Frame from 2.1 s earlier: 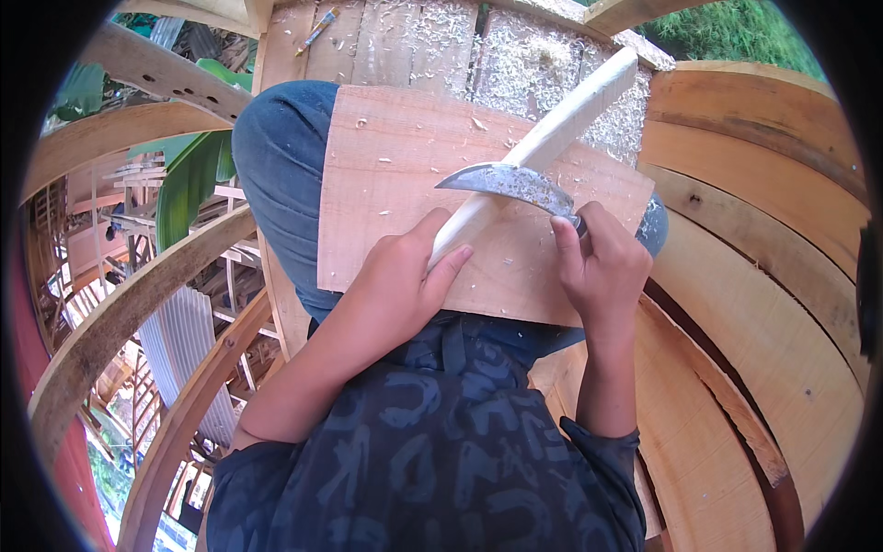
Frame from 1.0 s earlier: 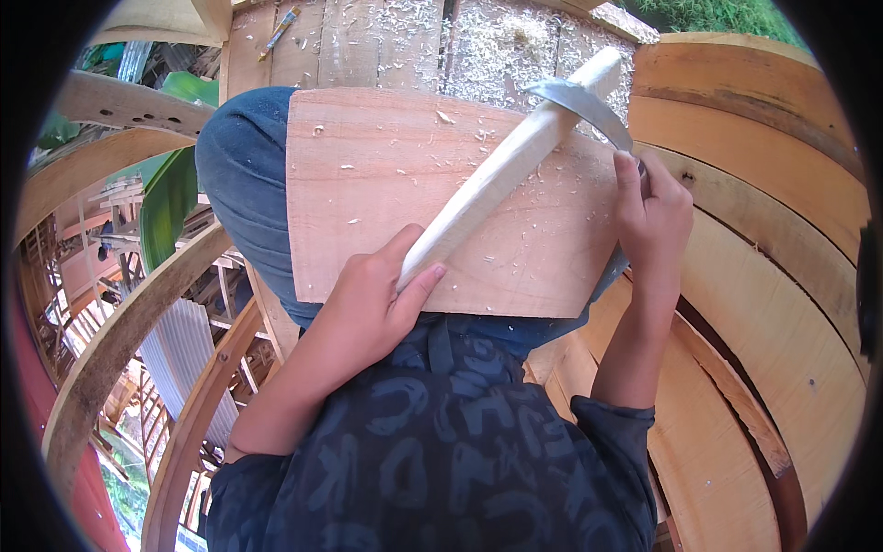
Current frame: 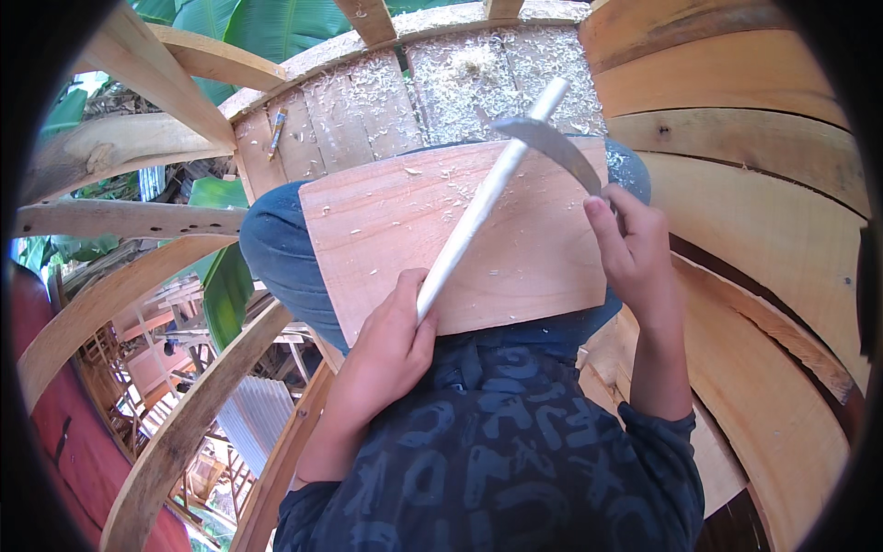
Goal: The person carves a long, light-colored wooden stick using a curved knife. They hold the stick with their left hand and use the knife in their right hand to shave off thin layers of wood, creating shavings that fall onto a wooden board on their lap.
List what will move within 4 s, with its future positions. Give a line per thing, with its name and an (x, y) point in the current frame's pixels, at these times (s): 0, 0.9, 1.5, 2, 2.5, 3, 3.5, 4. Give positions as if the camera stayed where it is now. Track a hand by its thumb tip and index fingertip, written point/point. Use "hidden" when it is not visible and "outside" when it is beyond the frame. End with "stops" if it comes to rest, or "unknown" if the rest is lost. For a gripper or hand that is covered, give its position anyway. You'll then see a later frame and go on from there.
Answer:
long light-colored wooden stick: (487, 196) (442, 169) (456, 174) (448, 192) (456, 191) (456, 193) stops
curved knife with wooden handle: (568, 156) (483, 246) (568, 208) (491, 240) (481, 263) (500, 241) (483, 260) (492, 241)
left hand: (432, 310)/(424, 281) (408, 302)/(378, 256) (386, 287)/(357, 222) (375, 332)/(353, 300) (414, 333)/(383, 318) (416, 334)/(387, 316) (410, 341)/(389, 328) (421, 340)/(391, 323)
right hand: (586, 201)/(595, 223) (503, 268)/(522, 267) (538, 247)/(538, 247) (498, 271)/(525, 275) (491, 284)/(532, 284) (508, 259)/(557, 257) (489, 280)/(541, 274) (498, 262)/(555, 254)

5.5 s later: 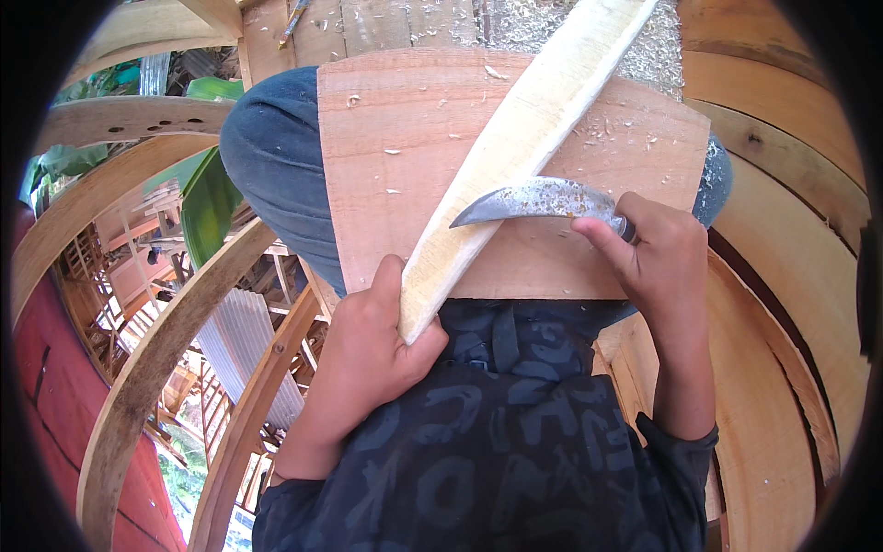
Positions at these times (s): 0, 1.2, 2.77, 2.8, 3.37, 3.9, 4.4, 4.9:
long light-colored wooden stick: (513, 144) (523, 145) (534, 160) (533, 159) (507, 114) (523, 107) (521, 107) (526, 102)
curved knife with wooden handle: (566, 200) (537, 218) (593, 164) (645, 126) (556, 164) (569, 157) (574, 155) (584, 152)
left hand: (430, 318)/(406, 288) (440, 325)/(411, 287) (448, 325)/(416, 300) (447, 325)/(416, 300) (421, 321)/(418, 305) (420, 286)/(397, 266) (421, 287)/(405, 266) (438, 289)/(408, 264)
right hand: (569, 226)/(631, 234) (553, 231)/(618, 241) (606, 198)/(654, 219) (628, 177)/(671, 207) (589, 229)/(603, 206) (589, 197)/(628, 214) (588, 186)/(632, 207) (579, 195)/(634, 211)

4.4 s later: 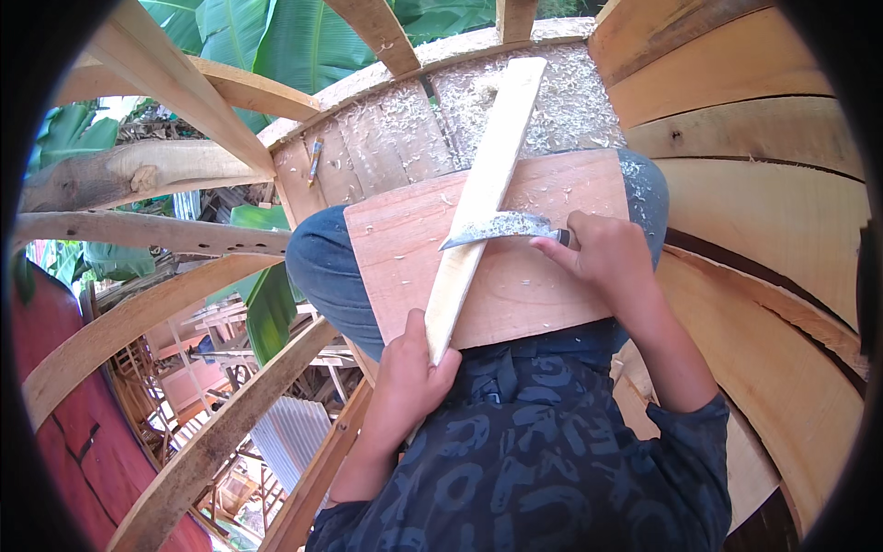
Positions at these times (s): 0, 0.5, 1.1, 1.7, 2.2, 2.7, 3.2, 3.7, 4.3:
long light-colored wooden stick: (479, 204) (480, 199) (485, 202) (498, 204) stops
curved knife with wooden handle: (521, 225) (528, 220) (542, 196) (555, 207) (626, 131) (551, 218) (559, 209) (556, 219) (562, 205)
left hand: (441, 347)/(427, 335) (453, 346)/(429, 333) (458, 348)/(430, 332) (464, 349)/(435, 331) (466, 354)/(435, 333) (473, 352)/(441, 331) (475, 350)/(443, 331) (475, 349)/(445, 328) (475, 344)/(447, 323)
right hand: (535, 244)/(581, 245) (531, 252)/(583, 247) (550, 210)/(599, 222) (567, 221)/(616, 233) (632, 155)/(669, 187) (556, 234)/(612, 233) (563, 223)/(620, 224) (563, 239)/(616, 247) (569, 222)/(616, 231)

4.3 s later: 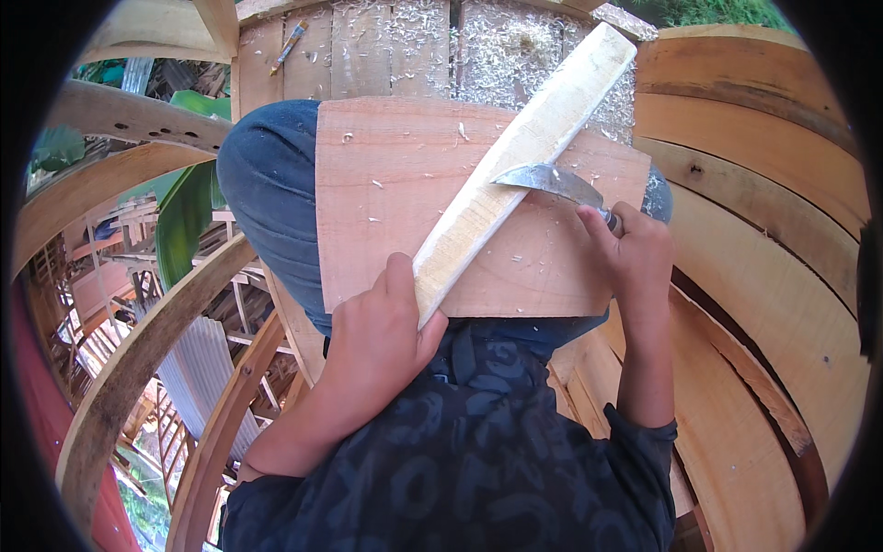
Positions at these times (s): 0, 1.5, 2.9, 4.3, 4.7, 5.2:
long light-colored wooden stick: (516, 166) (501, 160) (467, 170) (474, 207) stops
curved knife with wooden handle: (571, 188) (586, 153) (681, 151) (652, 184) (666, 192) (670, 206)
left hand: (433, 314)/(406, 282) (425, 314)/(394, 281) (374, 256)/(360, 221) (566, 283)/(559, 242) (568, 231)/(567, 217) (563, 147)/(593, 197)
right hand: (576, 209)/(614, 235) (589, 180)/(627, 213) (643, 192)/(631, 198) (626, 268)/(606, 253) (645, 227)/(619, 223) (681, 209)/(662, 148)

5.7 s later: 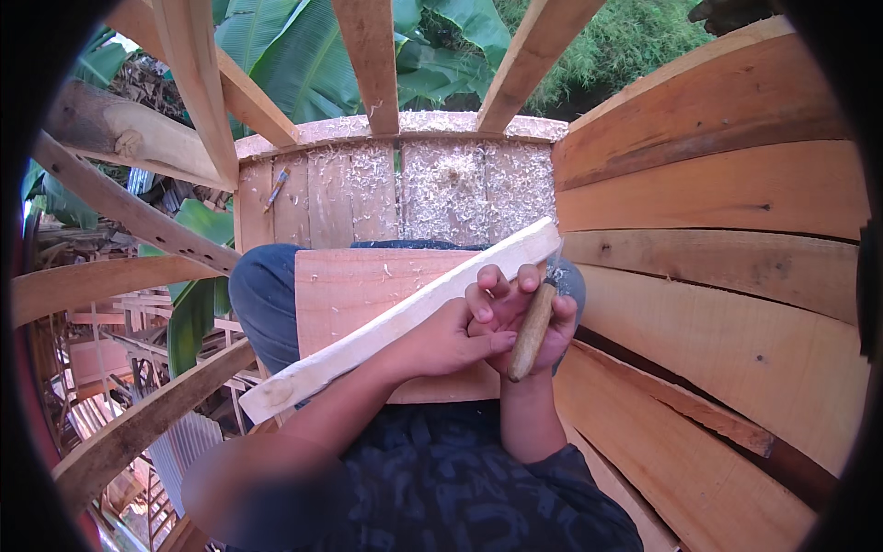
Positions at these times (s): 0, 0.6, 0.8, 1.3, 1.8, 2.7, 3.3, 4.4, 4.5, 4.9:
curved knife with wooden handle: (539, 306) (538, 320) (543, 325) (543, 327) (534, 349) (526, 355) (504, 345) stops
left hand: (515, 335)/(508, 322) (497, 352)/(497, 347) (495, 355)/(506, 323) (499, 356)/(501, 331) (500, 385)/(509, 335) (499, 415)/(504, 351) (474, 436)/(508, 353) (496, 400)/(493, 361) (493, 406)/(501, 365) (486, 414)/(504, 334)
right hand: (567, 298)/(531, 284) (569, 309)/(536, 318) (572, 306)/(540, 315) (570, 309)/(540, 329) (565, 321)/(528, 349) (556, 348)/(503, 402) (527, 389)/(510, 404) (537, 394)/(500, 388) (531, 394)/(503, 382) (521, 345)/(512, 346)

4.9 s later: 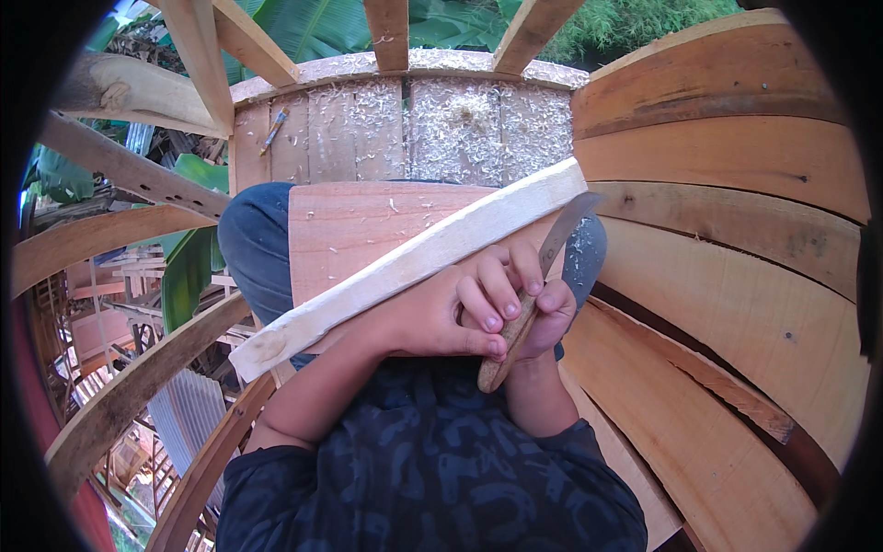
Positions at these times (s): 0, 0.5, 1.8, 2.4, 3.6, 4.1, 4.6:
long light-colored wooden stick: (408, 264) (408, 264) (408, 264) (408, 264) (408, 264) (408, 264) (434, 259)
curved knife with wooden handle: (533, 290) (535, 293) (578, 299) (558, 322) (531, 383) (584, 316) (553, 280)
left hand: (503, 371)/(525, 281) (513, 370)/(515, 292) (512, 348)/(518, 310) (492, 382)/(507, 343) (451, 402)/(451, 382) (418, 352)/(416, 304) (312, 364)/(293, 325)
right hand: (548, 293)/(536, 293) (554, 284)/(530, 315) (603, 298)/(558, 332) (559, 356)/(480, 369) (527, 441)/(446, 452) (546, 359)/(488, 336) (512, 302)/(506, 293)

